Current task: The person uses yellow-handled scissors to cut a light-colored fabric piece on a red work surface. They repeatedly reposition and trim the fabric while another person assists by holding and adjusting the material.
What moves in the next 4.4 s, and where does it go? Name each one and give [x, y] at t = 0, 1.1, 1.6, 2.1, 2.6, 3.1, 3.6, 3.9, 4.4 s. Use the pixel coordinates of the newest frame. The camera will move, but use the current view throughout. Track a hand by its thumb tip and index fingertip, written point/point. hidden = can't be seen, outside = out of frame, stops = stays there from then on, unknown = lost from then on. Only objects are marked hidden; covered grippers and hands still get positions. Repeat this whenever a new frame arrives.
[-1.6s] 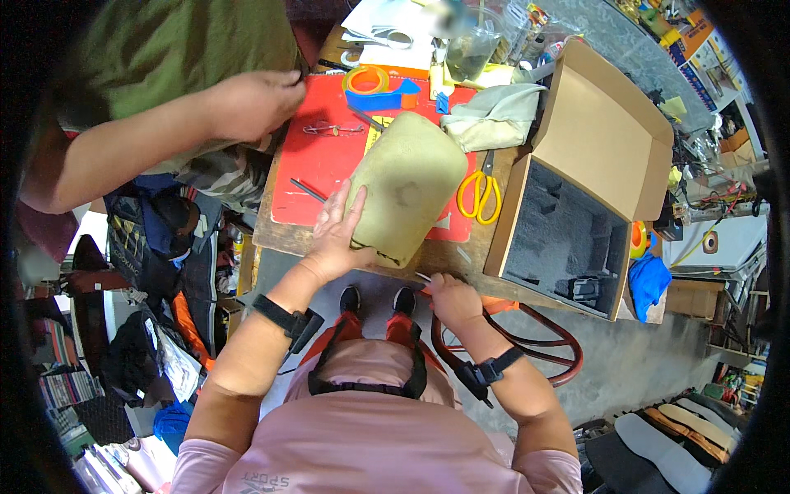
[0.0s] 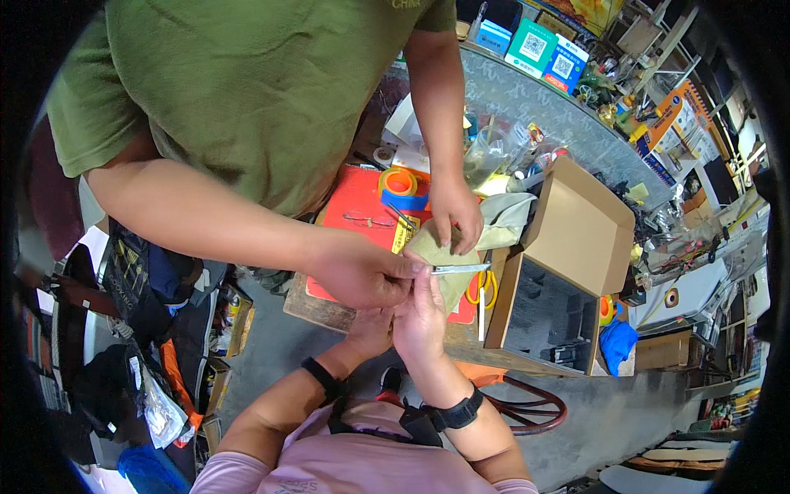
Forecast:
pale yellow foam headrest with metal rods: [438, 266] [427, 286] [416, 289] [411, 287] [411, 291] [415, 294] [416, 297] [417, 293] [411, 288]
silver utility knife with long blade: [452, 269] [459, 354] [415, 314] [403, 315] [408, 320] [438, 333] [460, 343] [405, 324] [390, 318]
left hand: [407, 322]/[405, 285] [407, 324]/[378, 288] [393, 315]/[365, 301] [396, 320]/[371, 305] [395, 326]/[372, 310] [396, 331]/[376, 313] [391, 326]/[374, 315] [385, 322]/[371, 318] [387, 321]/[390, 330]
right hand: [428, 271]/[406, 253] [464, 365]/[469, 364] [422, 323]/[433, 321] [412, 321]/[422, 317] [414, 327]/[424, 328] [443, 341]/[454, 341] [461, 351]/[474, 350] [410, 333]/[423, 332] [400, 326]/[409, 329]

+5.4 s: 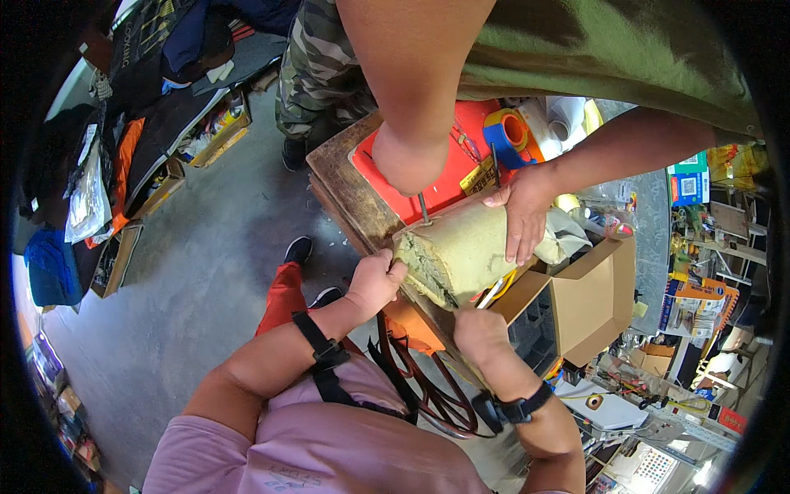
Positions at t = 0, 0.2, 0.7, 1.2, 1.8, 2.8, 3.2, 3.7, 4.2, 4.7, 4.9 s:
pale yellow foam headrest with metal rods: [459, 248] [464, 251] [467, 251] [460, 242] [457, 247] [455, 250] [464, 251] [481, 263] [489, 264] [527, 288] [527, 288]
silver utility knife with long blade: [454, 309] [457, 311] [451, 293] [423, 260] [434, 284] [445, 295] [468, 323] [458, 322] [468, 330] [448, 319] [440, 310]
oval pale yellow foam slice: hidden hidden hidden hidden [409, 274] [411, 280] [407, 280] [399, 280] [393, 282] [391, 275] [390, 275]
left hand: [400, 265]/[395, 272] [400, 265]/[391, 274] [406, 251]/[397, 246] [409, 242]/[408, 255] [392, 259]/[388, 272] [386, 266]/[381, 280] [380, 269]/[375, 285] [371, 267]/[366, 284] [367, 272]/[360, 281] [403, 312]/[419, 290] [400, 309]/[417, 288]
right hand: [456, 315]/[463, 322] [461, 325]/[469, 330] [455, 306]/[467, 316] [427, 274]/[430, 281] [441, 304]/[444, 307] [451, 313]/[459, 320] [469, 334]/[476, 338] [457, 333]/[467, 337] [467, 341]/[478, 343] [447, 329]/[455, 332] [440, 318]/[447, 321]

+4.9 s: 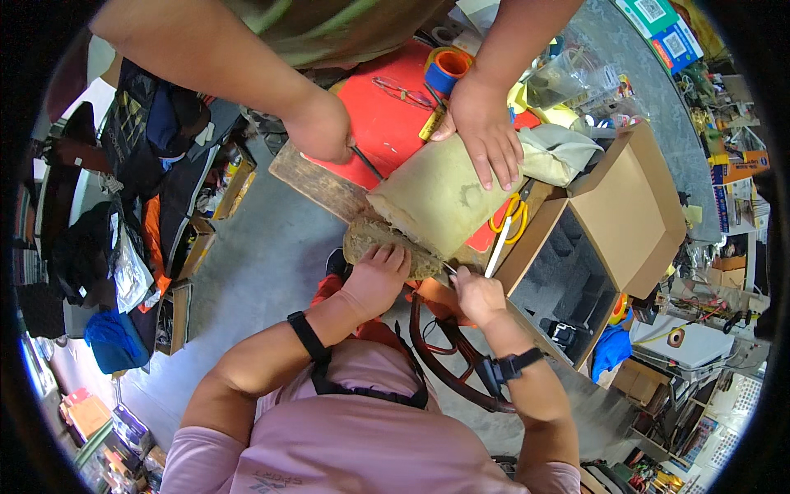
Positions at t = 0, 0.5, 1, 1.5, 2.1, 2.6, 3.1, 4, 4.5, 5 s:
silver utility knife with long blade: [452, 270] [460, 285] [445, 273] [442, 280] [455, 302] [493, 320] [543, 350] [541, 356] [514, 335] [509, 334]
oval pale yellow foam slice: [389, 249] [386, 249] [383, 250] [374, 254] [361, 261] [432, 287] [522, 307] [552, 302] stops
left hand: [394, 277]/[406, 251] [387, 280]/[401, 254] [386, 279]/[398, 256] [371, 285]/[386, 266] [357, 290]/[368, 266] [433, 272]/[433, 267] [403, 256]/[404, 255] [368, 228]/[371, 227] [336, 235]/[338, 232] [332, 239]/[335, 234]
right hand: [453, 279]/[465, 281] [459, 293]/[470, 296] [448, 284]/[458, 286] [451, 293]/[458, 292] [457, 310]/[466, 311] [474, 333]/[468, 340] [530, 338]/[533, 349] [544, 351]/[532, 350] [519, 331]/[504, 333] [510, 332]/[494, 333]

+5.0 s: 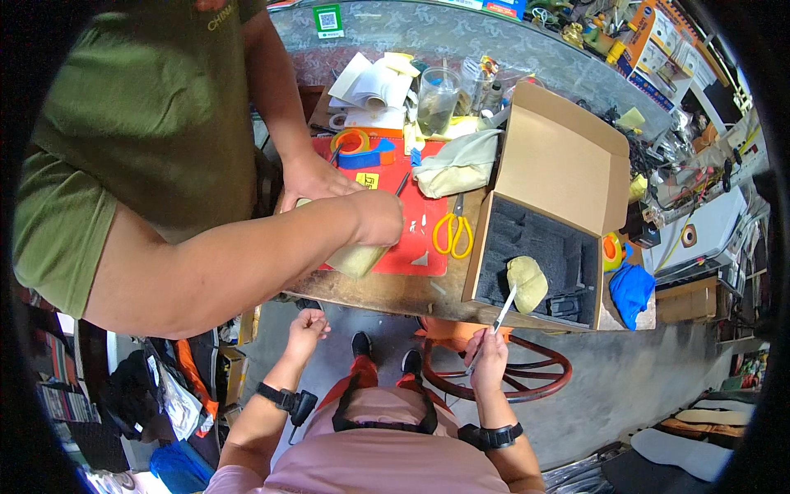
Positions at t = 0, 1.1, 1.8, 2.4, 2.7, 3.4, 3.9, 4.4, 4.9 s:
pale yellow foam headrest with metal rods: [348, 241] [348, 241] [348, 241] [348, 241] [348, 241] [292, 209] [321, 227] [342, 232] [348, 232]
silver utility knife with long blade: [492, 330] [478, 329] [475, 325] [489, 326] [488, 331] [442, 352] [443, 315] [423, 243] [422, 233]
left hand: [322, 318]/[323, 314] [307, 328]/[309, 325] [321, 304]/[325, 303] [278, 342]/[280, 340] [272, 324]/[272, 321] [290, 240]/[281, 202] [331, 254]/[325, 214] [393, 247]/[389, 211] [395, 246]/[394, 212]
right hand: [492, 327]/[479, 336] [477, 328]/[465, 341] [472, 329]/[459, 343] [487, 328]/[472, 339] [489, 331]/[474, 342] [442, 355]/[424, 359] [435, 320]/[427, 330] [418, 245]/[428, 259] [414, 243]/[424, 254]

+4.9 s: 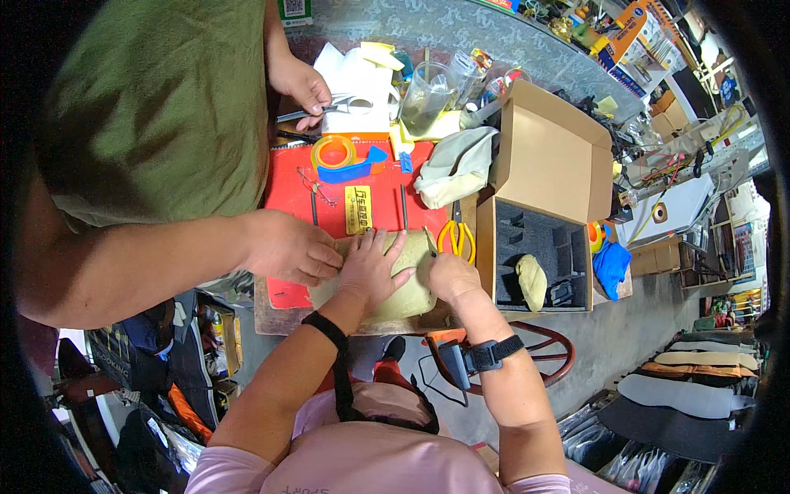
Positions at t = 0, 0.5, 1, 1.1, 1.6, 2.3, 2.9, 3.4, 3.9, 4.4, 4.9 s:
silver utility knife with long blade: [434, 252] [433, 284] [427, 318] [423, 331] [437, 352] [429, 236] [432, 272] [424, 319] [416, 327] [440, 353] [466, 316]
left hand: [409, 271]/[402, 233] [410, 269]/[401, 233] [409, 268]/[401, 231] [406, 265]/[396, 228] [404, 265]/[395, 228] [409, 269]/[396, 232] [410, 267]/[397, 231] [407, 268]/[396, 232] [404, 269]/[391, 233] [406, 281]/[386, 229] [427, 307]/[423, 252]
right hand: [430, 265]/[437, 272] [433, 299]/[436, 305] [425, 329]/[432, 335] [418, 335]/[426, 342] [431, 360]/[440, 369] [429, 255]/[433, 258] [429, 281]/[436, 284] [423, 326]/[430, 331] [415, 339]/[420, 338] [436, 363]/[443, 371] [459, 325]/[458, 337]

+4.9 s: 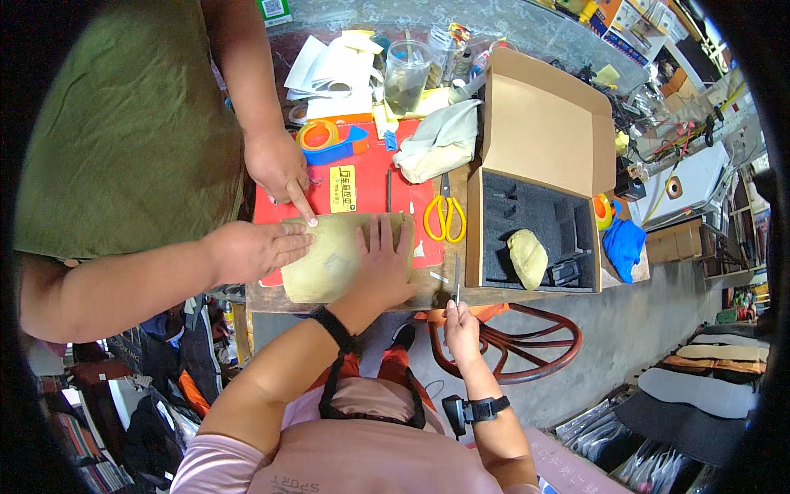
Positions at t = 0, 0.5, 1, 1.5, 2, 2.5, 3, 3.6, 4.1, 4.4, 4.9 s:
pale yellow foam headrest with metal rods: [346, 257] [295, 259] [292, 267] [292, 265] [293, 265] [294, 265] [294, 268] [300, 260] [302, 263] [302, 265] [297, 268]
silver utility knife with long blade: [457, 294] [422, 292] [391, 287] [387, 284] [361, 290] [365, 291] [395, 285] [335, 302] [302, 311] [319, 308] [324, 301]
left hand: [410, 283]/[402, 225] [324, 324]/[329, 302] [333, 318]/[329, 307] [333, 322]/[331, 310] [333, 321]/[332, 311] [332, 323]/[330, 312] [335, 314]/[313, 310] [334, 306]/[321, 305] [330, 302]/[320, 301] [335, 303]/[324, 301] [316, 307]/[322, 300]
right hand: [448, 303]/[449, 317] [425, 302]/[433, 298] [396, 293]/[403, 283] [393, 287]/[400, 278] [376, 294]/[383, 286] [379, 296]/[386, 289] [400, 291]/[411, 283] [344, 307]/[352, 296] [316, 315]/[322, 307] [328, 315]/[335, 304] [331, 305]/[341, 296]

